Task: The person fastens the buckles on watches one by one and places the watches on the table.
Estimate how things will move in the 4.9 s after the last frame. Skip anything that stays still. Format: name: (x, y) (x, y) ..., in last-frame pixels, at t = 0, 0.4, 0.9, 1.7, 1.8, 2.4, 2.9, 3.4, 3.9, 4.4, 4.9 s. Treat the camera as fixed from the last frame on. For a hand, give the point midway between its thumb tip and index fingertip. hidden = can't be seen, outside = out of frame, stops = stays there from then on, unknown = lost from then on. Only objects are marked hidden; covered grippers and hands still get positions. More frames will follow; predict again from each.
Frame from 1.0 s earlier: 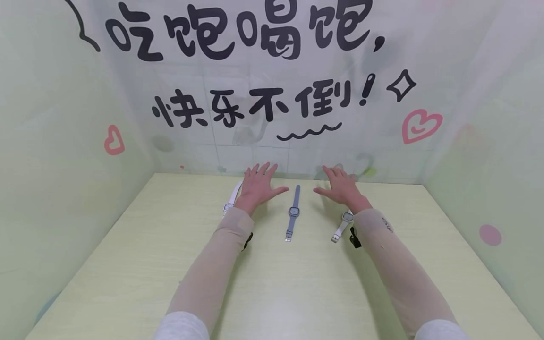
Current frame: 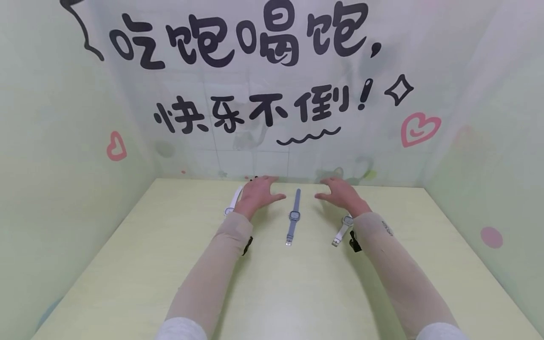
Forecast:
left hand: (274, 186) (274, 190) (274, 196) (280, 193) (282, 192) (291, 192) (300, 195) (305, 199) (308, 203) stops
right hand: (310, 189) (312, 192) (314, 196) (313, 197) (313, 198) (317, 197) (318, 198) (320, 198) (321, 200) stops

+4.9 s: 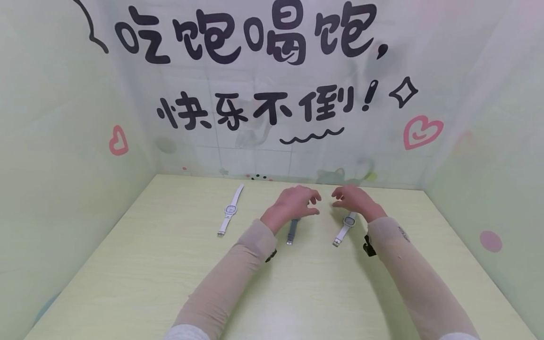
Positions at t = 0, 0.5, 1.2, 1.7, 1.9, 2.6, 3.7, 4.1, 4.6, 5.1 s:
left hand: (312, 206) (314, 209) (318, 214) (322, 218) (324, 220) (329, 225) (332, 234) stops
right hand: (325, 202) (329, 202) (335, 202) (340, 205) (342, 205) (348, 205) (347, 214) (346, 215) (344, 214) (343, 212)

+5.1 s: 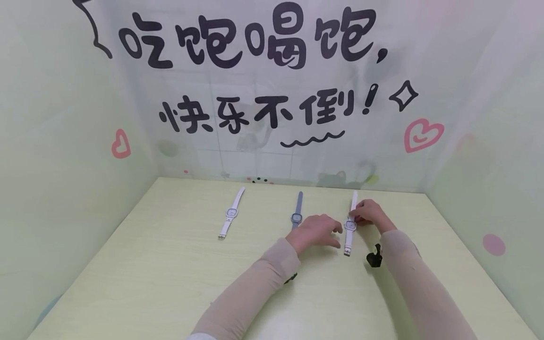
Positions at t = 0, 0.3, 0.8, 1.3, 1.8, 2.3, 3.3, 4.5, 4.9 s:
white wristwatch: (351, 225) (348, 226) (345, 224) (338, 219) (335, 216) (333, 211) (324, 205) (318, 198) (316, 197)
left hand: (332, 240) (332, 239) (331, 239) (327, 236) (325, 233) (324, 233) (327, 230) (312, 204) (298, 195)
right hand: (344, 215) (343, 214) (339, 212) (332, 206) (328, 202) (327, 196) (320, 189) (317, 183) (317, 185)

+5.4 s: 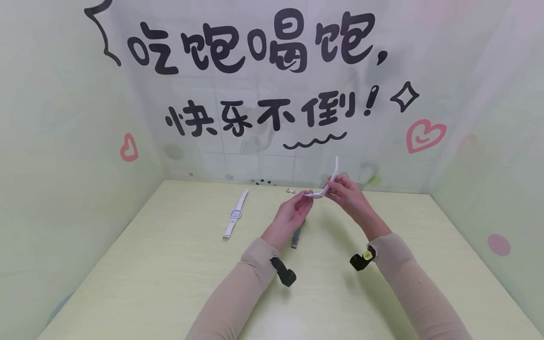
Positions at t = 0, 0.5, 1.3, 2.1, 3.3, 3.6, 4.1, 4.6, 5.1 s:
white wristwatch: (318, 195) (315, 187) (307, 180) (306, 181) (301, 182) (302, 183) (302, 183) (301, 185) (301, 189)
left hand: (298, 191) (291, 184) (280, 175) (272, 172) (263, 169) (263, 168) (264, 167) (265, 169) (268, 169)
right hand: (321, 182) (325, 173) (327, 172) (329, 172) (325, 174) (325, 174) (326, 173) (323, 175) (322, 176)

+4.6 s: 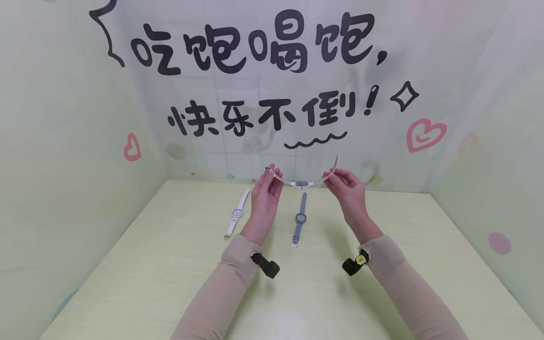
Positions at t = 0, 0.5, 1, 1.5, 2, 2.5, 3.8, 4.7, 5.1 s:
white wristwatch: (302, 184) (301, 187) (300, 192) (300, 194) (299, 195) (298, 196) (296, 200) (299, 203) (300, 204)
left hand: (266, 168) (269, 168) (272, 171) (274, 172) (275, 173) (274, 173) (279, 176) (285, 180) (286, 182)
right hand: (324, 173) (322, 175) (318, 179) (316, 181) (314, 182) (312, 183) (305, 188) (304, 190) (303, 192)

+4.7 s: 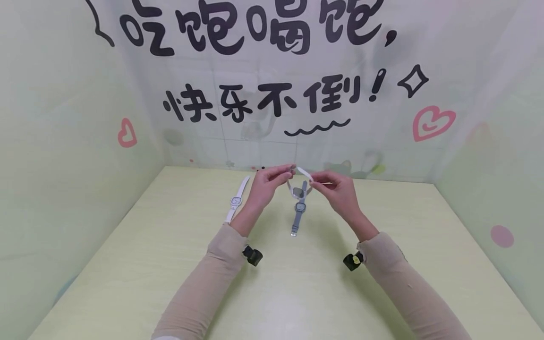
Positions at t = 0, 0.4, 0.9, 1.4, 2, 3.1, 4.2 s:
left hand: (284, 169) (285, 172) (286, 174) (288, 176) (290, 176) (294, 178) (296, 185)

